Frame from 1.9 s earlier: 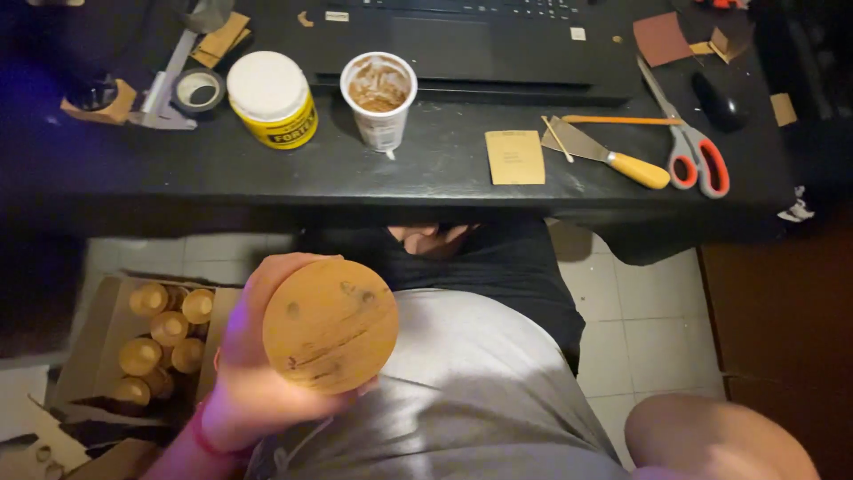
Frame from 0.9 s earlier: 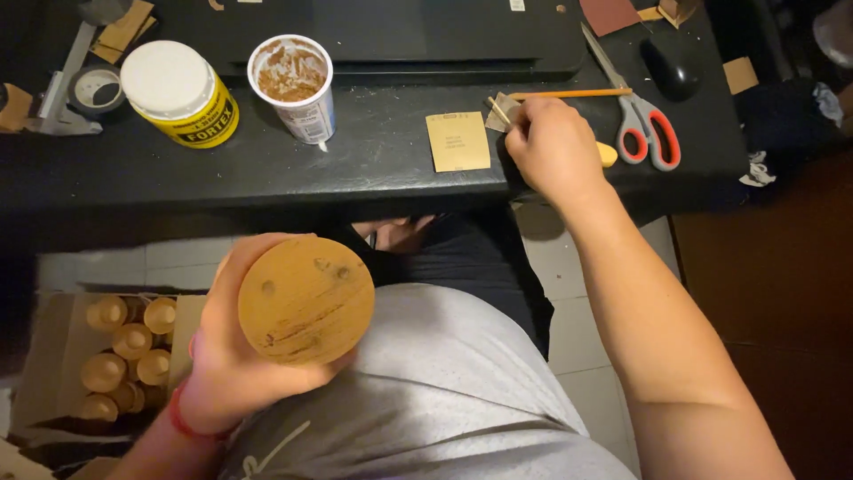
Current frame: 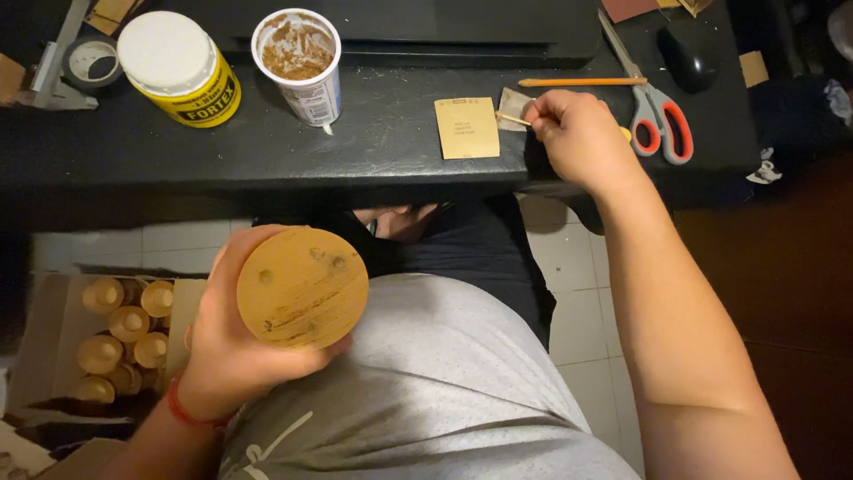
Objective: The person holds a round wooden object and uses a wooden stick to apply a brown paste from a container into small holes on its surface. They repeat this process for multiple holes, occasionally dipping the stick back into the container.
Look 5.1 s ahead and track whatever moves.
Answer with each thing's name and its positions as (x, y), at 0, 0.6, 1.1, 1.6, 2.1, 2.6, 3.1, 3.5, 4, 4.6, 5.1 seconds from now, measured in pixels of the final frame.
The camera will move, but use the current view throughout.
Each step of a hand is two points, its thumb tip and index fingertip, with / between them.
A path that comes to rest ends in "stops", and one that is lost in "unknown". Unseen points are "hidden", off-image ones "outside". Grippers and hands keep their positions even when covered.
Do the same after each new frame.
round wooden jar with knotted base: (303, 289) (302, 289) (304, 289) (302, 288) (299, 289) (377, 285) (372, 304) (368, 311) (374, 317) (365, 317) (367, 311)
thin wooden stick: (516, 120) (515, 127) (524, 126) (517, 132) (526, 115) (488, 208) (441, 274) (431, 285) (430, 302) (435, 290) (421, 280)
left hand: (342, 342)/(293, 239) (342, 339)/(292, 239) (343, 337)/(295, 239) (343, 336)/(292, 239) (339, 337)/(288, 241) (406, 342)/(368, 229) (404, 361)/(354, 242) (398, 361)/(351, 254) (401, 363)/(355, 263) (392, 365)/(343, 264) (399, 359)/(343, 252)
right hand: (546, 127)/(533, 135) (547, 133)/(526, 131) (553, 124)/(538, 130) (546, 126)/(537, 134) (553, 122)/(544, 123) (513, 195)/(510, 210) (480, 253)/(460, 265) (451, 285)/(465, 282) (444, 295)/(486, 326) (449, 293)/(459, 304) (438, 278)/(444, 279)

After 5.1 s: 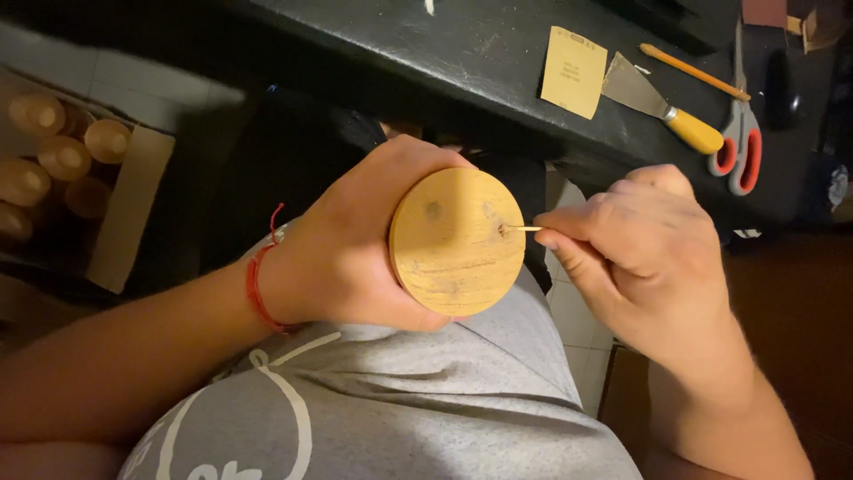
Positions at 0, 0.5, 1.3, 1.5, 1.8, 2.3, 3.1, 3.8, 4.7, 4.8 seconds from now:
round wooden jar with knotted base: (457, 243) (456, 251) (456, 252) (456, 251) (456, 255) stops
thin wooden stick: (525, 228) (541, 240) (525, 245) (521, 254) (527, 249) (529, 256) (533, 254) (533, 238) (527, 254) (527, 256)
left hand: (467, 305)/(461, 165) (458, 314)/(466, 178) (457, 317)/(467, 184) (460, 311)/(465, 182) (457, 317)/(467, 188) stops
right hand: (543, 232)/(545, 235) (553, 241)/(569, 244) (535, 250)/(551, 252) (530, 259)/(545, 262) (529, 258)/(541, 259) (548, 271)/(552, 262) (548, 260)/(563, 281) (551, 218)/(561, 238) (548, 254)/(556, 255) (546, 259)/(557, 262)

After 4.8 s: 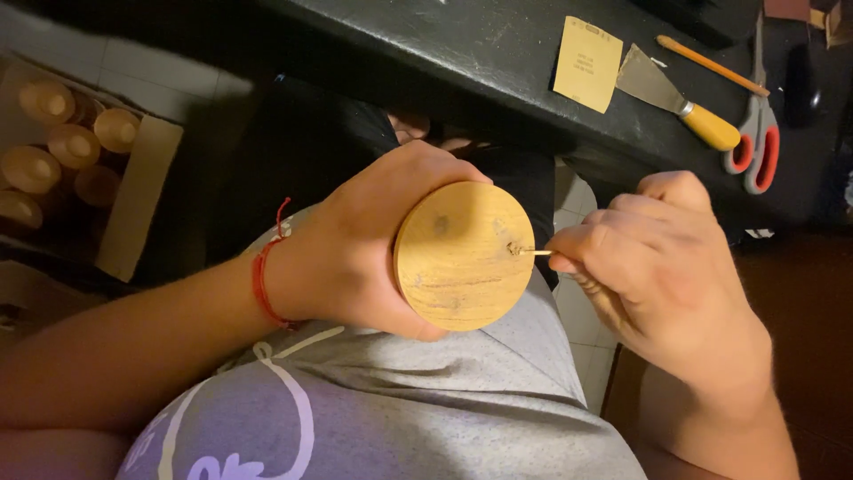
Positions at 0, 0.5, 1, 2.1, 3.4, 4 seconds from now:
thin wooden stick: (537, 252) (530, 244) (536, 242) (528, 234) (535, 257) (530, 265)
left hand: (472, 311)/(480, 187) (473, 315)/(487, 198) (471, 314)/(483, 188) (454, 314)/(480, 191) (466, 314)/(481, 195) (470, 314)/(479, 193)
right hand: (557, 255)/(568, 259) (546, 243)/(571, 267) (545, 242)/(550, 238) (538, 226)/(586, 257) (541, 250)/(557, 276) (538, 276)/(547, 272)

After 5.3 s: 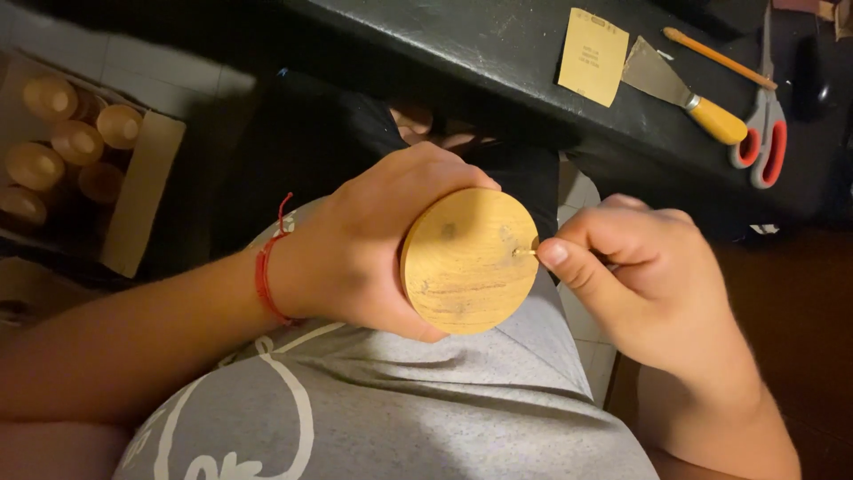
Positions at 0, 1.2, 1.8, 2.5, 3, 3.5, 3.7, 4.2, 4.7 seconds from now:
round wooden jar with knotted base: (469, 261) (467, 255) (462, 236) (460, 229) (466, 257) (467, 270) (470, 277) (467, 280) (463, 282)
thin wooden stick: (528, 252) (524, 285) (563, 81) (535, 31) stops
left hand: (469, 312)/(484, 192) (470, 308)/(484, 180) (461, 311)/(477, 168) (454, 312)/(492, 178) (452, 341)/(491, 206) (450, 360)/(487, 198) (455, 369)/(491, 206) (458, 367)/(489, 222) (449, 375)/(483, 211)
right hand: (544, 247)/(565, 282) (537, 296)/(551, 302) (597, 84)/(583, 90) (556, 326)/(536, 192) (512, 315)/(506, 250) (530, 304)/(539, 271) (515, 322)/(536, 275) (515, 350)/(515, 276) (532, 293)/(537, 282)

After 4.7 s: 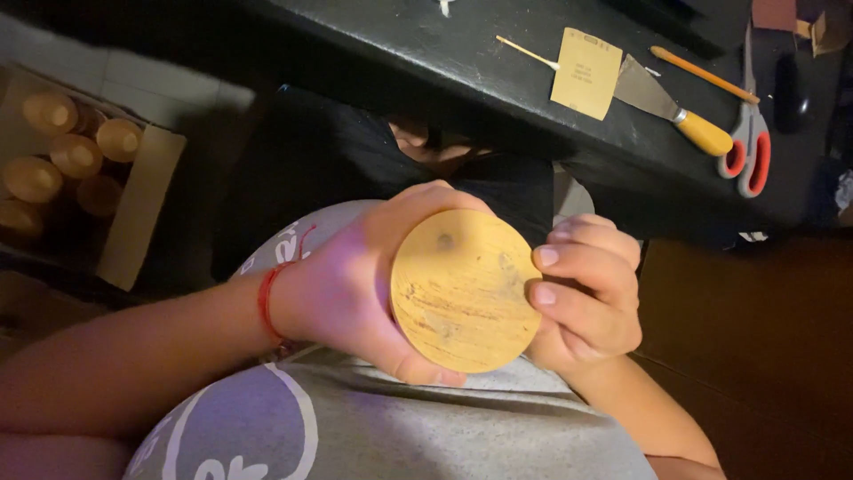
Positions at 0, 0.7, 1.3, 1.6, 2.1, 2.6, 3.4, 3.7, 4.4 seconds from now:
round wooden jar with knotted base: (465, 291) (458, 294) (467, 295) (473, 311) (483, 318) (471, 301) outside outside outside
left hand: (452, 381)/(484, 223) (447, 378)/(480, 250) (451, 380)/(489, 226) (455, 398)/(495, 238) (455, 391)/(498, 244) (462, 381)/(479, 219) (133, 262)/(56, 192) (89, 249)/outside outside
right hand: (531, 301)/(535, 290) (507, 335)/(506, 290) (534, 297)/(542, 308) (535, 332)/(542, 327) (522, 365)/(500, 379) outside/(459, 373) (146, 351)/outside (145, 386)/(49, 293) (212, 388)/(259, 347)

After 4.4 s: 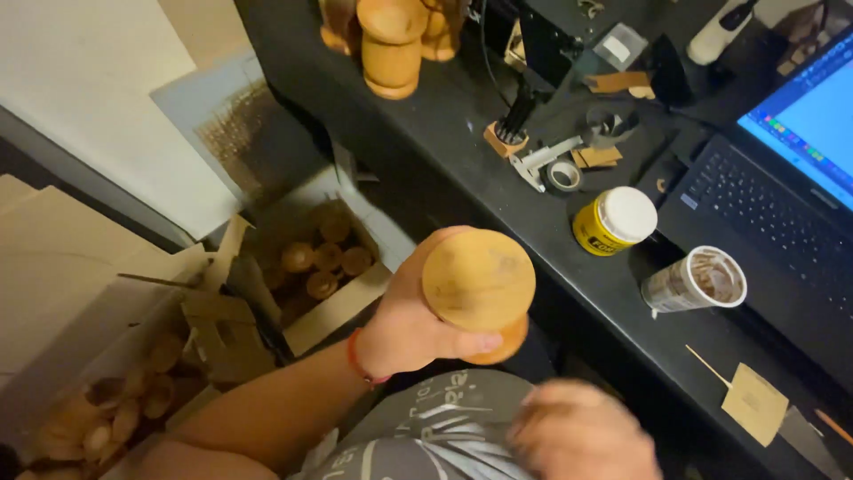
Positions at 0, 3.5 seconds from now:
round wooden jar with knotted base: (480, 291) (314, 60)
left hand: (497, 338)/(480, 244) (301, 95)/(308, 106)

